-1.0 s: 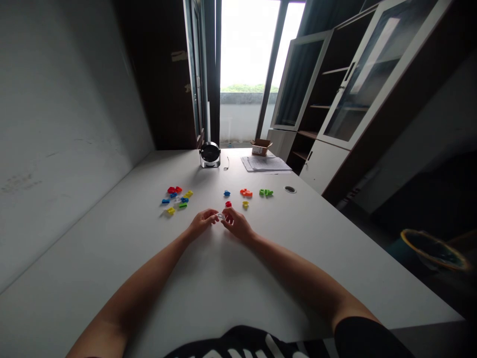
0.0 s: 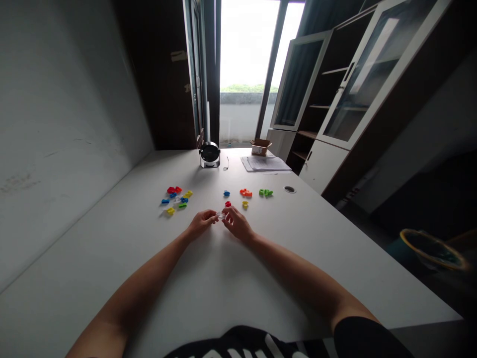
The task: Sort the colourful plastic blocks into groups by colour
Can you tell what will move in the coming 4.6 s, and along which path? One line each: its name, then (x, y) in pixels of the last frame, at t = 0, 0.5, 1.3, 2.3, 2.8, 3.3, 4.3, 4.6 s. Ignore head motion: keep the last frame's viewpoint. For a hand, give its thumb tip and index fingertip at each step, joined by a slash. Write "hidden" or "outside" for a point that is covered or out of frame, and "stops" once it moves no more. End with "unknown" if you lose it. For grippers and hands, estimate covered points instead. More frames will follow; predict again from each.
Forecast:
white plastic block: (221, 216) (220, 215) (220, 216) (219, 216) (224, 213) (273, 204) hidden hidden
left hand: (219, 218)/(220, 218) (219, 218)/(219, 215) (219, 218)/(220, 215) (217, 219)/(216, 216) (215, 220)/(218, 215) (215, 222)/(219, 220) (192, 206)/(193, 205) (181, 207)/(179, 199)
right hand: (224, 220)/(223, 215) (224, 215)/(225, 214) (224, 219)/(226, 215) (222, 220)/(220, 215) (228, 217)/(225, 212) (274, 207)/(276, 204) (275, 201)/(274, 201) (274, 201)/(272, 201)

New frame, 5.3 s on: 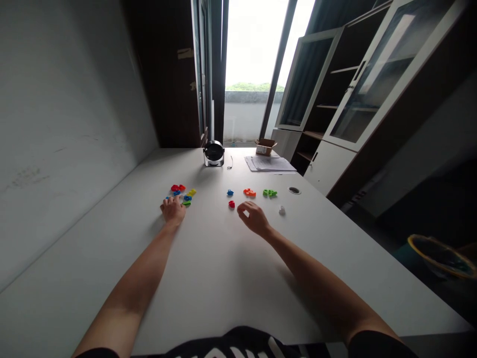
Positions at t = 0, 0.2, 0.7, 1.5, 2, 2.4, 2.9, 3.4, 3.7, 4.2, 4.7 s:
white plastic block: hidden hidden (198, 204) (218, 216) (217, 222) (218, 222) (216, 221) (216, 223) (216, 223) (219, 224) (221, 224)
left hand: (181, 205)/(181, 198) (182, 205)/(182, 203) (199, 203)/(198, 201) (216, 220)/(218, 217) (212, 225)/(218, 223) (215, 226)/(221, 221) (217, 224)/(218, 217) (216, 226)/(217, 220) (215, 226)/(218, 220) (213, 226)/(218, 223) (217, 224)/(218, 222)
right hand: (240, 211)/(239, 213) (232, 224)/(230, 226) (235, 222)/(232, 223) (233, 222)/(229, 220) (230, 226)/(227, 225) stops

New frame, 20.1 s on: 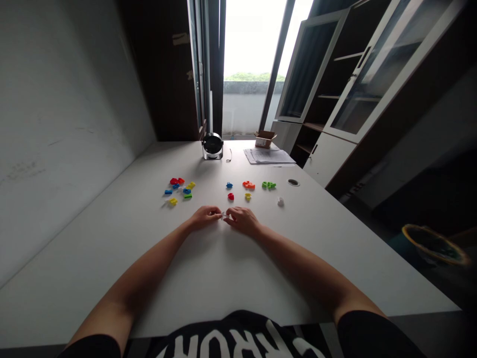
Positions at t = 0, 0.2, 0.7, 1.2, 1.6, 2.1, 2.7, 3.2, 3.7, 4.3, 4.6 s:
white plastic block: (224, 215) (223, 215) (223, 214) (260, 193) (274, 197) (273, 199) (271, 199) hidden hidden (272, 200) (272, 200)
left hand: (222, 215)/(221, 218) (221, 215)/(221, 218) (220, 213)/(220, 217) (220, 214)/(222, 215) (220, 214)/(222, 215) (220, 214)/(222, 215) (220, 214)/(222, 215) (200, 200)/(202, 201) (173, 200)/(176, 195) (181, 198)/(185, 188) (182, 196)/(186, 192)
right hand: (225, 219)/(228, 216) (225, 219)/(227, 216) (227, 219)/(229, 216) (262, 195)/(264, 196) (276, 196)/(277, 198) (273, 197)/(274, 192) (272, 197)/(272, 194) (272, 196)/(271, 193) (268, 195)/(265, 194) (238, 208)/(234, 210) (240, 210)/(235, 211)

